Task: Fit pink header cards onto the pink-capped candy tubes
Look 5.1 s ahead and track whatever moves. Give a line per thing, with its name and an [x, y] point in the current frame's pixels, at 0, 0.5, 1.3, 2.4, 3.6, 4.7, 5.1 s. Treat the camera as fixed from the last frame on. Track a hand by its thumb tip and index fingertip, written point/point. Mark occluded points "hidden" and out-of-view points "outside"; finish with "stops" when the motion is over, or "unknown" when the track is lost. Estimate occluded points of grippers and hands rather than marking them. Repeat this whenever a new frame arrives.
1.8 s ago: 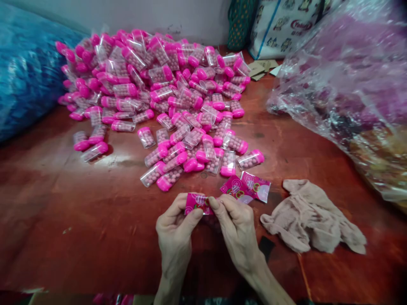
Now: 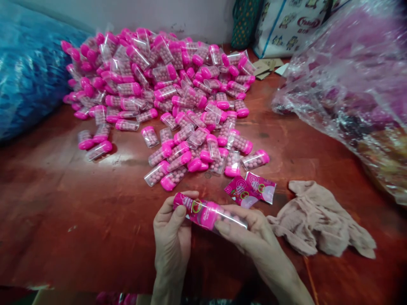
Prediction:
pink-capped candy tube: [224, 218] [215, 211] [207, 213] [209, 212] [212, 210] [224, 209] [236, 217]
pink printed label sleeve: [194, 210] [188, 196] [188, 191] [190, 192] [201, 188] [235, 189] [261, 200]
left hand: [185, 203]/[185, 197] [198, 201]/[193, 189] [199, 203]/[201, 198] [198, 203]/[201, 197] [202, 209]/[211, 198] [230, 217]/[229, 211] [239, 226]/[236, 219]
right hand: [217, 222]/[211, 224] [208, 219]/[203, 207] [201, 220]/[197, 217] [200, 218]/[200, 226] [207, 216]/[200, 220] [227, 207]/[224, 210] [236, 203]/[233, 219]

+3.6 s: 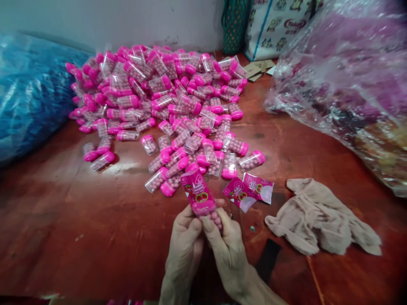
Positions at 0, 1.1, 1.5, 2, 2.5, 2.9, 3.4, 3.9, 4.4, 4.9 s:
pink-capped candy tube: [209, 213] [221, 211] [232, 218] [232, 213] [229, 215] [223, 218] [229, 222] [248, 224] [240, 215] [250, 228]
pink printed label sleeve: [198, 191] [231, 191] [256, 200] [252, 194] [257, 199] [247, 199] [257, 202] [252, 199] [249, 199] [251, 203]
left hand: [199, 212]/[208, 201] [226, 219]/[226, 213] [235, 227]/[233, 220] [231, 218]/[228, 216] [231, 220]/[230, 219] [228, 222]/[226, 221] [237, 229]/[232, 221] [265, 248]/[243, 211] [239, 225]/[241, 206] [260, 236]/[252, 217]
right hand: [204, 219]/[198, 223] [223, 209]/[221, 212] [231, 205]/[230, 221] [233, 208]/[230, 209] [232, 207]/[231, 206] [221, 208]/[220, 216] [239, 203]/[233, 204] [259, 192]/[235, 199] [256, 193]/[250, 192] [255, 189]/[251, 197]

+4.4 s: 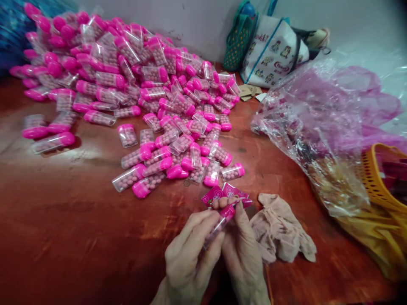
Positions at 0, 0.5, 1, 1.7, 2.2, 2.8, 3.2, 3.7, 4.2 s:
pink-capped candy tube: [219, 226] [227, 240] [211, 222] [211, 221] [207, 227] [212, 221] [214, 221] [216, 217] [216, 223]
pink printed label sleeve: [230, 210] [231, 215] [216, 200] [211, 194] [207, 197] [203, 196] [205, 194] [211, 192] [206, 192]
left hand: [217, 236]/[223, 217] [234, 248]/[231, 229] [206, 231]/[214, 220] [201, 223]/[213, 217] [199, 222]/[202, 234] [201, 222]/[207, 234] [199, 222]/[205, 234] [203, 226]/[212, 234] [200, 219]/[212, 212]
right hand: [237, 205]/[231, 203] [236, 201]/[231, 208] [212, 226]/[209, 210] [204, 238]/[200, 214] [190, 253]/[204, 207] [204, 228]/[209, 202] [208, 225]/[212, 202] [220, 214]/[216, 210] [218, 216]/[208, 232]

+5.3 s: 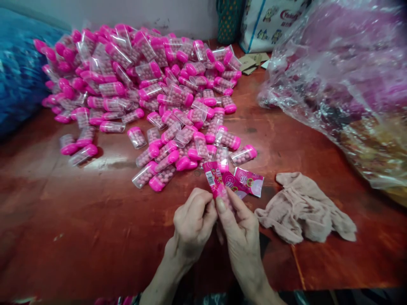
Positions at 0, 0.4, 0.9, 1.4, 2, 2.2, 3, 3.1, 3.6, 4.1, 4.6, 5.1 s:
pink-capped candy tube: [223, 200] [222, 199] [223, 205] [220, 203] [218, 197] [215, 198] [221, 202] [215, 209] [211, 225] [211, 212] [211, 211] [221, 196]
pink printed label sleeve: [214, 177] [211, 180] [213, 175] [214, 176] [208, 175] [204, 173] [210, 178] [204, 185] [209, 196] [204, 188] [204, 189] [221, 176]
left hand: [213, 204]/[219, 205] [213, 205]/[219, 208] [208, 201]/[212, 191] [211, 198]/[218, 198] [208, 190]/[203, 185] [206, 188]/[202, 183] [212, 197]/[220, 193] [209, 190]/[218, 188] [219, 209]/[227, 200] [212, 194]/[222, 190] [213, 195]/[224, 197] [218, 201]/[229, 193]
right hand: [219, 201]/[215, 190] [224, 198]/[217, 197] [226, 196]/[221, 213] [222, 197]/[217, 207] [210, 206]/[215, 184] [208, 207]/[205, 212] [213, 214]/[212, 220] [205, 221]/[206, 220] [198, 242]/[196, 240] [203, 222]/[203, 244] [203, 220]/[201, 241] [212, 206]/[209, 222]

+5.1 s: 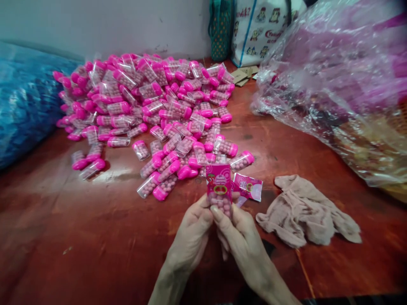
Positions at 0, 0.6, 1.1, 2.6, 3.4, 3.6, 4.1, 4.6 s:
pink-capped candy tube: [220, 202] [229, 202] [233, 206] [233, 205] [230, 212] [218, 210] [218, 205] [213, 199]
pink printed label sleeve: [219, 182] [235, 183] [242, 186] [240, 189] [226, 199] [214, 196] [213, 193] [217, 200]
left hand: [216, 206]/[228, 198] [232, 210]/[236, 211] [235, 214]/[237, 215] [233, 213]/[224, 193] [223, 205]/[223, 198] [214, 194]/[216, 192] [215, 195]/[217, 193] [216, 202]/[213, 191]
right hand: [212, 212]/[210, 228] [237, 194]/[236, 209] [236, 194]/[233, 200] [235, 196]/[229, 210] [224, 213]/[222, 222] [213, 225]/[212, 230] [217, 217]/[219, 249] [216, 213]/[211, 214]

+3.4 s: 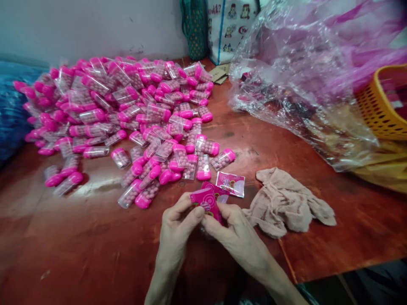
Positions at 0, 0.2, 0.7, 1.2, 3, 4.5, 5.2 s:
pink-capped candy tube: [209, 213] [197, 214] [197, 208] [192, 203] hidden hidden hidden
pink printed label sleeve: [205, 201] [193, 200] [193, 197] [196, 203] hidden hidden hidden
pink printed label sleeve: [217, 193] [217, 193] [217, 193] [217, 193] [217, 193] [211, 196] [230, 193]
left hand: [202, 207]/[203, 200] [192, 198]/[196, 195] [193, 198]/[196, 196] [194, 205]/[192, 195] unknown
right hand: [202, 215]/[202, 225] [191, 230]/[192, 235] [196, 220]/[200, 253] [195, 217]/[192, 218] [289, 204]/[282, 189] [224, 195]/[222, 196] [246, 190]/[236, 186]

